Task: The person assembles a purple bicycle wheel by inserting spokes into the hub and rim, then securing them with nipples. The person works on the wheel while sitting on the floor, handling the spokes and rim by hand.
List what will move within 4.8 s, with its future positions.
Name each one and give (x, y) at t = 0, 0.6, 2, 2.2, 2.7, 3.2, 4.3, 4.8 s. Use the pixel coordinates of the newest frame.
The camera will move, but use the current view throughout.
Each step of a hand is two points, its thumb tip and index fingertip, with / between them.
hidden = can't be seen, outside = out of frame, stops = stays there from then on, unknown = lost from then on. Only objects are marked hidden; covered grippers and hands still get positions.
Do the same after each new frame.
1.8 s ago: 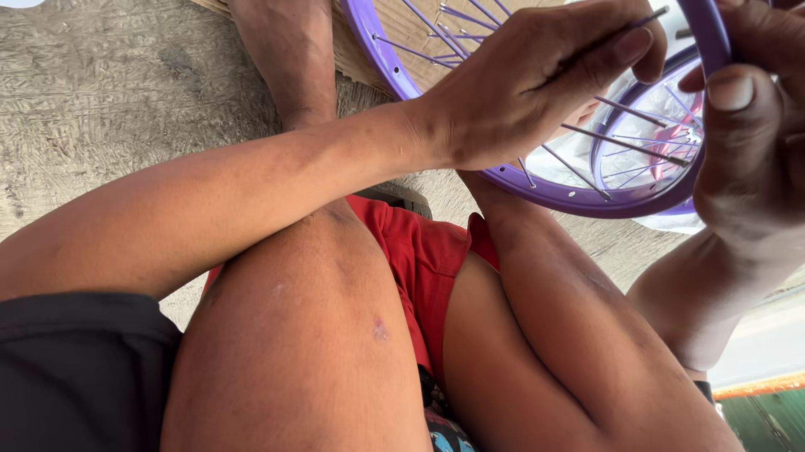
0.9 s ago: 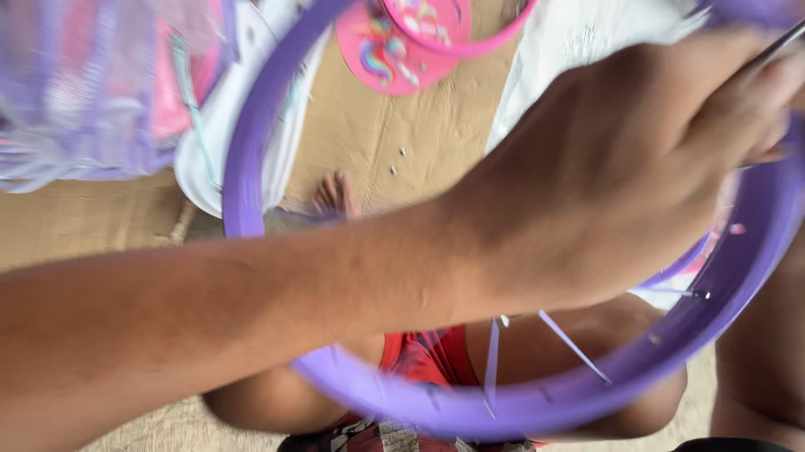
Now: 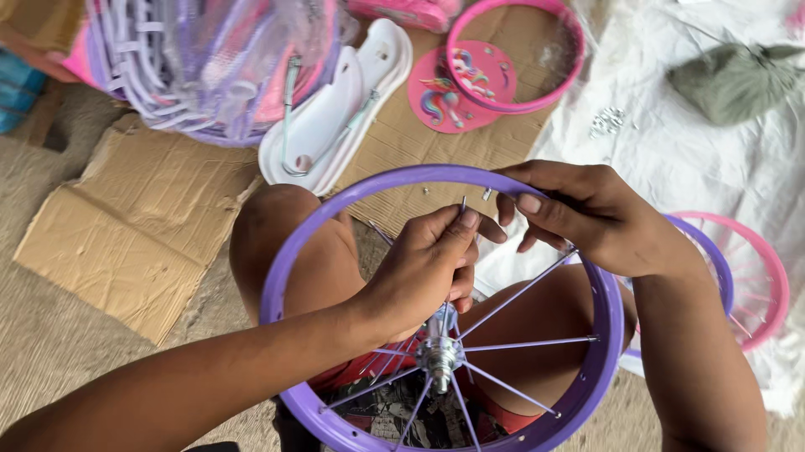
purple bicycle wheel with silver hub: (440, 324) (393, 253) (353, 220) stops
left hand: (473, 212)/(495, 240) (457, 186)/(476, 219) (423, 147)/(425, 191) (422, 151)/(417, 193) (424, 157)/(417, 198) (424, 157)/(419, 200) (415, 151)/(425, 172) (405, 131)/(420, 149)
right hand: (520, 195)/(493, 182) (488, 169)/(468, 163) (446, 129)/(434, 144) (451, 129)/(436, 136) (457, 131)/(443, 133) (460, 132)/(444, 134) (447, 128)/(437, 126) (437, 140)/(420, 141)

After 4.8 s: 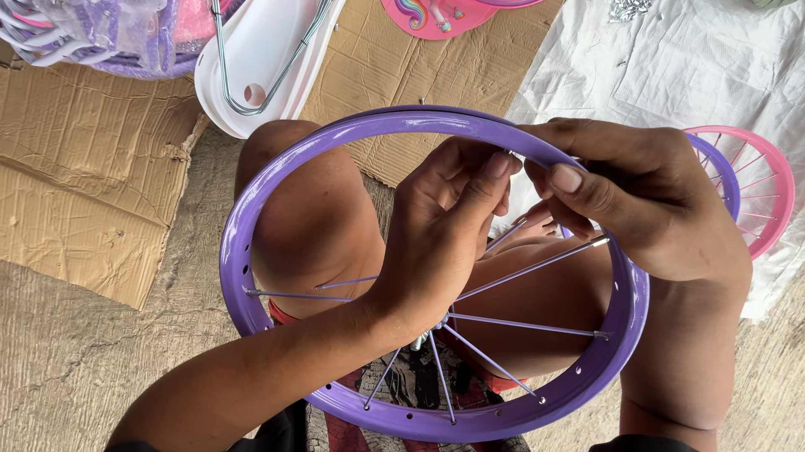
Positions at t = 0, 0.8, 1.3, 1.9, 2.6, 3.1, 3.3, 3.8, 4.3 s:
left hand: (501, 158)/(516, 176) (498, 171)/(512, 182) (491, 173)/(506, 193) (486, 176)/(505, 193) (489, 176)/(508, 189) (499, 173)/(517, 190) stops
right hand: (552, 176)/(512, 159) (550, 195)/(514, 161) (549, 199)/(518, 161) (548, 198)/(515, 182) (548, 199)/(514, 174) (551, 199)/(514, 170) (548, 196)/(514, 168) (550, 198)/(516, 166) (556, 201)/(520, 166)

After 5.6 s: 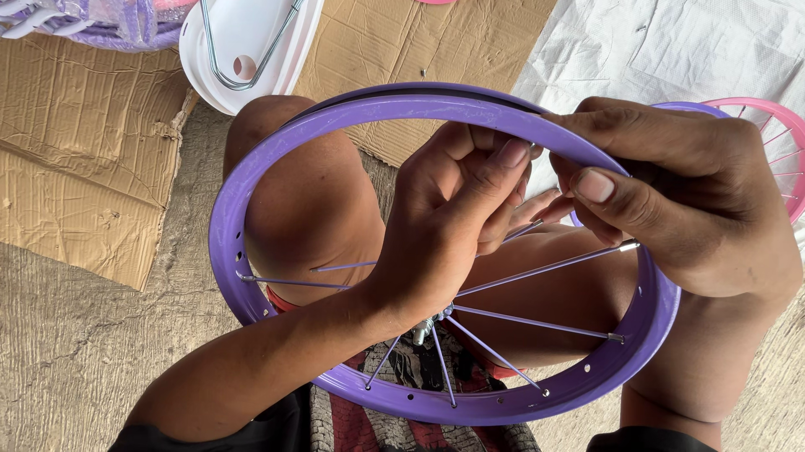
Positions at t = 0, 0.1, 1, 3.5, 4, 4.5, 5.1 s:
purple bicycle wheel with silver hub: (443, 257) (442, 257) (439, 253) (451, 216) (427, 231) (420, 230) (441, 217)
right hand: (588, 179)/(545, 142) (589, 178)/(545, 141) (584, 176)/(542, 134) (394, 376)/(396, 366) (393, 372)/(398, 372) (395, 368)/(403, 376) (402, 366)/(403, 372)

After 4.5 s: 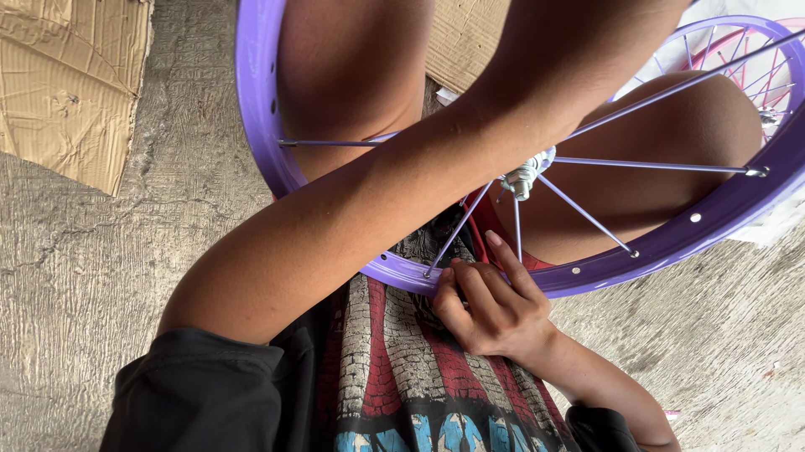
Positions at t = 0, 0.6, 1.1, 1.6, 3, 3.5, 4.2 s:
purple bicycle wheel with silver hub: (528, 98) (564, 77) (559, 79) (544, 81) (529, 82) stops
right hand: (448, 271)/(457, 280) (458, 269)/(460, 275) (454, 266)/(459, 274) (446, 268)/(451, 276) (440, 271)/(443, 270) stops

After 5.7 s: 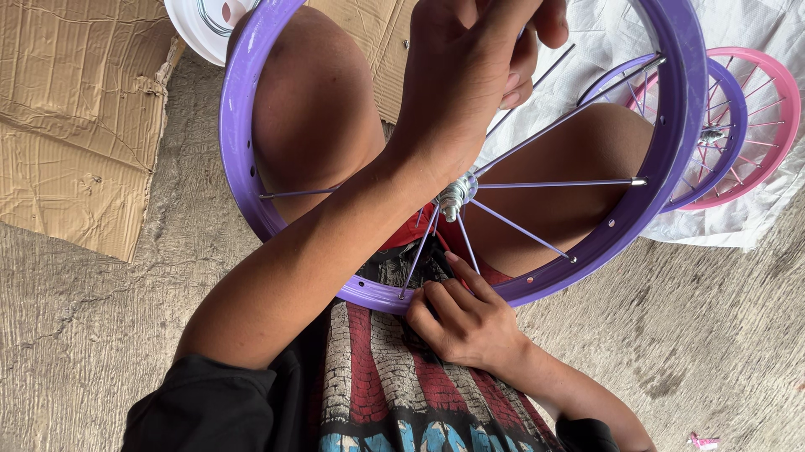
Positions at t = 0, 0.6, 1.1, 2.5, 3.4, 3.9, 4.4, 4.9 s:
left hand: outside/(540, 45) outside/(543, 40) outside/(536, 37) outside/(541, 29) outside outside outside/(537, 0) outside/(511, 50)
right hand: (418, 301)/(423, 298) (420, 298)/(424, 297) (421, 298)/(423, 295) (419, 296)/(423, 293) (416, 296)/(419, 292) (417, 297)/(418, 291) (417, 294)/(418, 290) (440, 317)/(458, 311)

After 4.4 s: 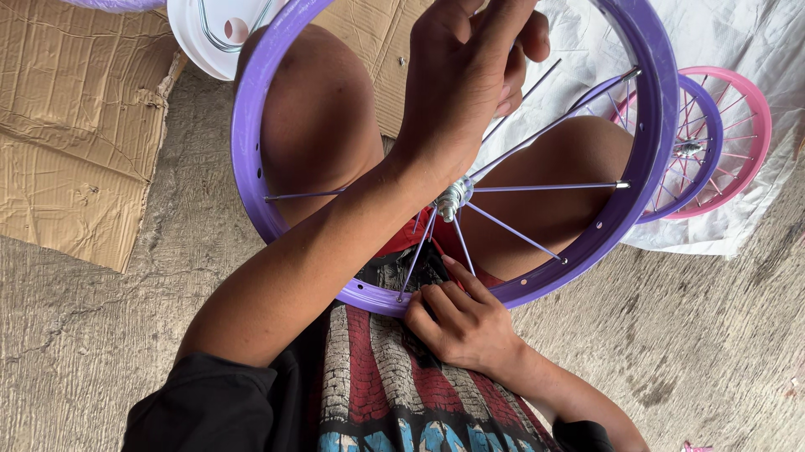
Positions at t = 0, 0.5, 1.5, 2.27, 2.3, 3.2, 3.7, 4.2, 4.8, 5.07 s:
purple bicycle wheel with silver hub: (454, 143) (458, 147) (457, 143) (467, 125) (466, 122) (463, 107) stops
left hand: outside/(529, 41) (503, 24)/(506, 81) (501, 18)/(499, 76) outside outside outside outside outside outside outside
right hand: (419, 305)/(420, 301) (441, 327)/(458, 321) (493, 299)/(493, 288) outside outside outside outside outside outside outside

